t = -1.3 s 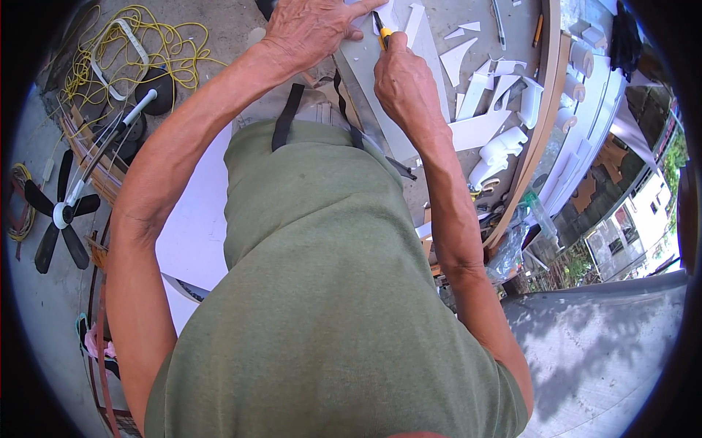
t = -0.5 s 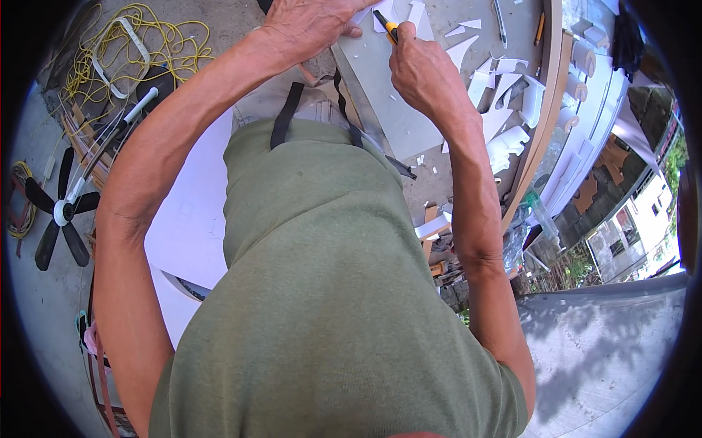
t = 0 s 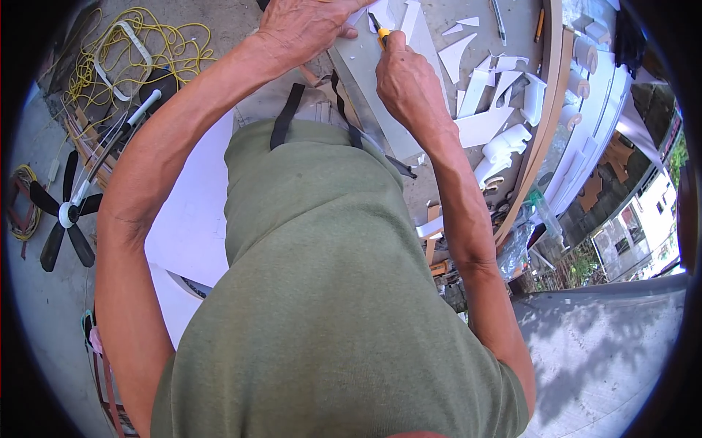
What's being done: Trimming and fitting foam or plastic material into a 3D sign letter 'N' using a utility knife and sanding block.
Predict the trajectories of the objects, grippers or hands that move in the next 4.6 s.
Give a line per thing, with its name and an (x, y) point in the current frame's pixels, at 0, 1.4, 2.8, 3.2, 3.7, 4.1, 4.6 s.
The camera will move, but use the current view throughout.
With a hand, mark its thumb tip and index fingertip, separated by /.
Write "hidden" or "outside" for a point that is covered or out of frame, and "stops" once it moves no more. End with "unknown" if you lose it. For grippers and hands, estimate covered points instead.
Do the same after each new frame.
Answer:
yellow and black utility knife: (383, 34) (382, 44) (395, 49) (382, 32) (379, 32) (380, 31) (382, 38)
right hand: (388, 60)/(394, 56) (382, 68)/(392, 65) (391, 75)/(401, 72) (377, 51)/(391, 52) (372, 51)/(388, 52) (381, 53)/(392, 53) (384, 61)/(393, 59)

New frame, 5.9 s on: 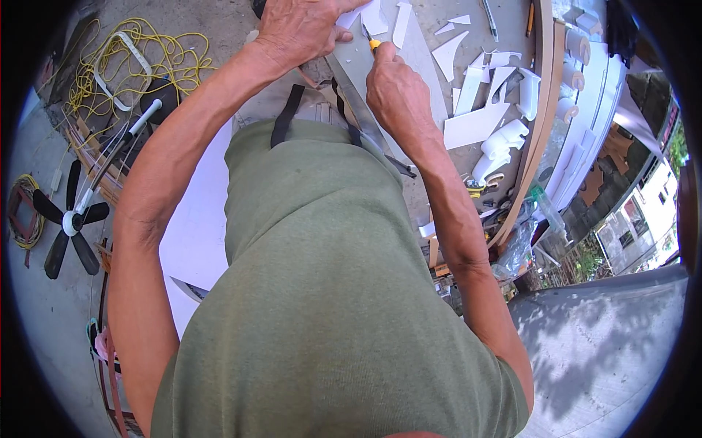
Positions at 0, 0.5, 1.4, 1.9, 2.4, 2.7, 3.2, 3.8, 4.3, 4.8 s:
yellow and black utility knife: (374, 45) (406, 72) (381, 38) (427, 67) (384, 59) (372, 55) stops
flat white foam letter N cutout: (362, 16) (355, 14) (352, 33) (350, 40) (353, 40) stops
left hand: (346, 35)/outside (343, 37)/outside (347, 55)/(343, 29) (351, 52)/(340, 33) (341, 48)/(344, 31) stops
right hand: (378, 67)/(386, 65) (384, 84)/(403, 83) (364, 48)/(382, 37) (405, 63)/(419, 70) (375, 70)/(392, 71) (364, 67)/(381, 71) stops

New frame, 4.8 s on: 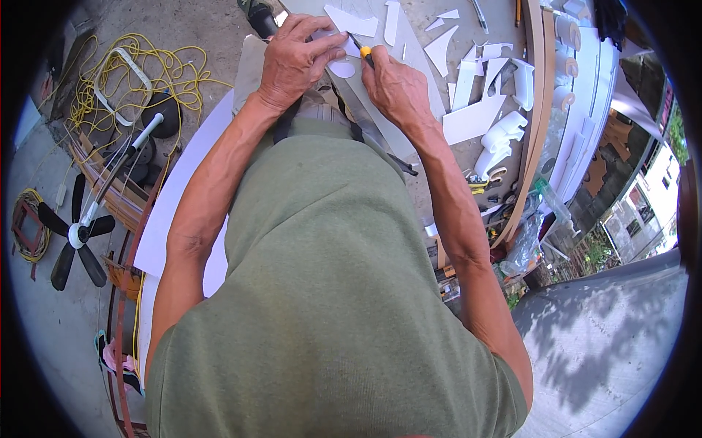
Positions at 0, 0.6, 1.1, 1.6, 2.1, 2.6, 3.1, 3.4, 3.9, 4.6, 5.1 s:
yellow and black utility knife: (366, 54) (365, 53) (363, 50) (360, 48) (374, 59) (366, 52) (361, 49) (390, 75) (369, 59) (368, 56) (363, 53)
left hand: (337, 53)/(346, 34) (339, 52)/(345, 35) (335, 52)/(342, 34) (337, 52)/(341, 34) (338, 52)/(340, 36) (337, 54)/(339, 36) (338, 52)/(340, 36) (332, 52)/(339, 37) (320, 43)/(337, 35) (323, 42)/(339, 34) (318, 39)/(338, 31)
right hand: (363, 66)/(379, 66) (362, 65)/(376, 64) (367, 64)/(378, 65) (372, 67)/(379, 65) (368, 70)/(383, 72) (364, 63)/(379, 63) (370, 66)/(378, 63) (384, 85)/(398, 87) (369, 71)/(385, 73) (368, 71)/(380, 72) (373, 69)/(380, 68)

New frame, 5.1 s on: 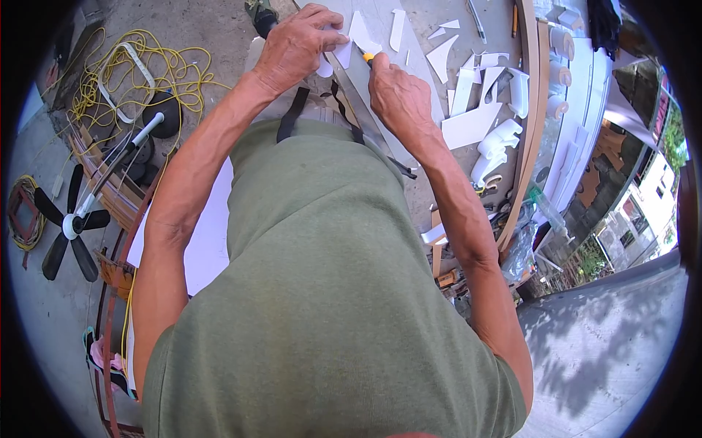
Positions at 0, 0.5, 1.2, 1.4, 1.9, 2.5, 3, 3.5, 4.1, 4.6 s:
yellow and black utility knife: (369, 58) (391, 79) (392, 51) (392, 47) (403, 48) (393, 51) (450, 75) (392, 67) (390, 90) (385, 84)
flat white foam letter N cutout: (344, 48) (345, 45) (334, 54) (342, 54) (349, 57) (351, 58) (358, 56) (335, 55) (359, 43) (369, 42)
left hand: (327, 42)/(347, 35) (334, 54)/(345, 38) (332, 60)/(324, 51) (340, 60)/(334, 51) (350, 64)/(341, 59) (352, 67)/(343, 62) (353, 65)/(348, 47) (326, 49)/(321, 49) (364, 27)/(394, 32) (363, 45)/(387, 37)
right hand: (378, 74)/(385, 73) (382, 91)/(395, 94) (366, 51)/(383, 52) (359, 47)/(382, 43) (365, 45)/(389, 38) (368, 52)/(378, 44) (426, 67)/(435, 65) (387, 74)/(397, 71) (386, 101)/(398, 101) (380, 97)/(393, 97)

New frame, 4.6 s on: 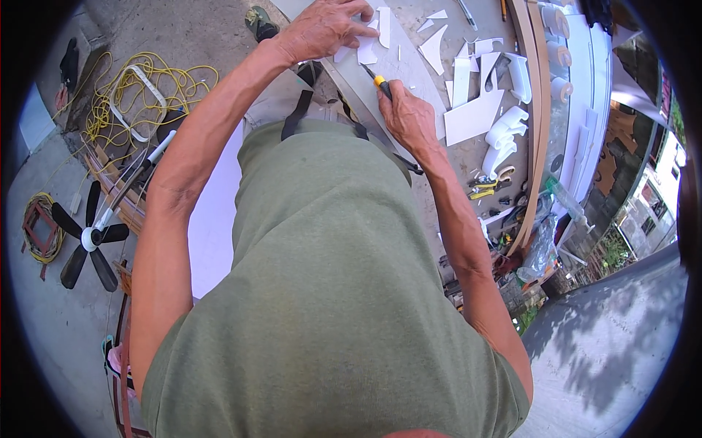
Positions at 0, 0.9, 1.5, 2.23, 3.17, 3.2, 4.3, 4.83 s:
yellow and black utility knife: (382, 83) (377, 82) (381, 91) (411, 78) (408, 63) (410, 64) (433, 83) (433, 83)
left hand: (354, 47)/(376, 36) (355, 48)/(376, 38) (353, 43)/(381, 39) (333, 62)/(345, 22) (336, 66)/(345, 23) (336, 65)/(344, 22) (336, 67)/(331, 52) (353, 57)/(352, 51)
right hand: (379, 97)/(392, 95) (377, 95)/(388, 96) (379, 105)/(390, 107) (387, 82)/(400, 88) (386, 70)/(398, 66) (388, 72)/(401, 66) (389, 65)/(383, 53) (373, 66)/(367, 54)

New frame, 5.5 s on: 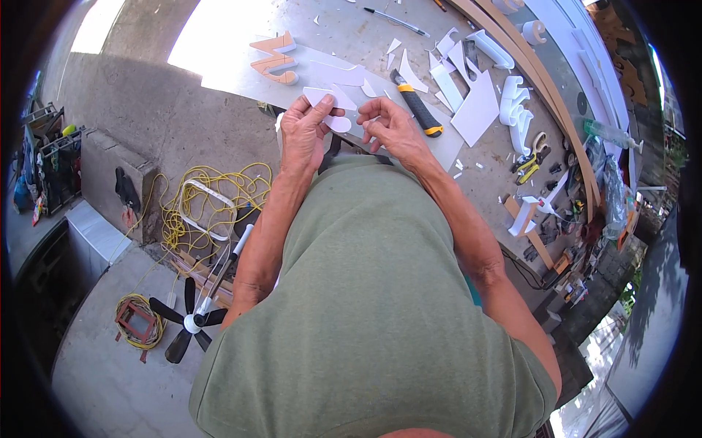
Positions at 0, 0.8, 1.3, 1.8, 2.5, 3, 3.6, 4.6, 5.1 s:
flat white foam letter N cutout: (332, 93) (363, 78) (361, 71) (353, 104) (352, 113) (352, 109) (382, 81) hidden hidden
3D letter N with white sides and brown face: (274, 59) (286, 44) (345, 73) (341, 105) (344, 115) (345, 113) (360, 81) (381, 140) (380, 147)
left hand: (328, 99)/(330, 95) (315, 60)/(273, 31) (331, 66)/(348, 58) (316, 79)/(362, 76) (328, 87)/(367, 85) (332, 84)/(369, 85) (338, 68)/(371, 72) (380, 160)/(355, 110) (383, 171)/(368, 115)
right hand: (364, 121)/(364, 120) (379, 90)/(377, 84) (357, 97)/(366, 84) (374, 108)/(367, 75) (379, 107)/(375, 86) (372, 119)/(373, 89) (371, 121)/(383, 75) (404, 132)/(407, 98) (418, 132)/(409, 103)

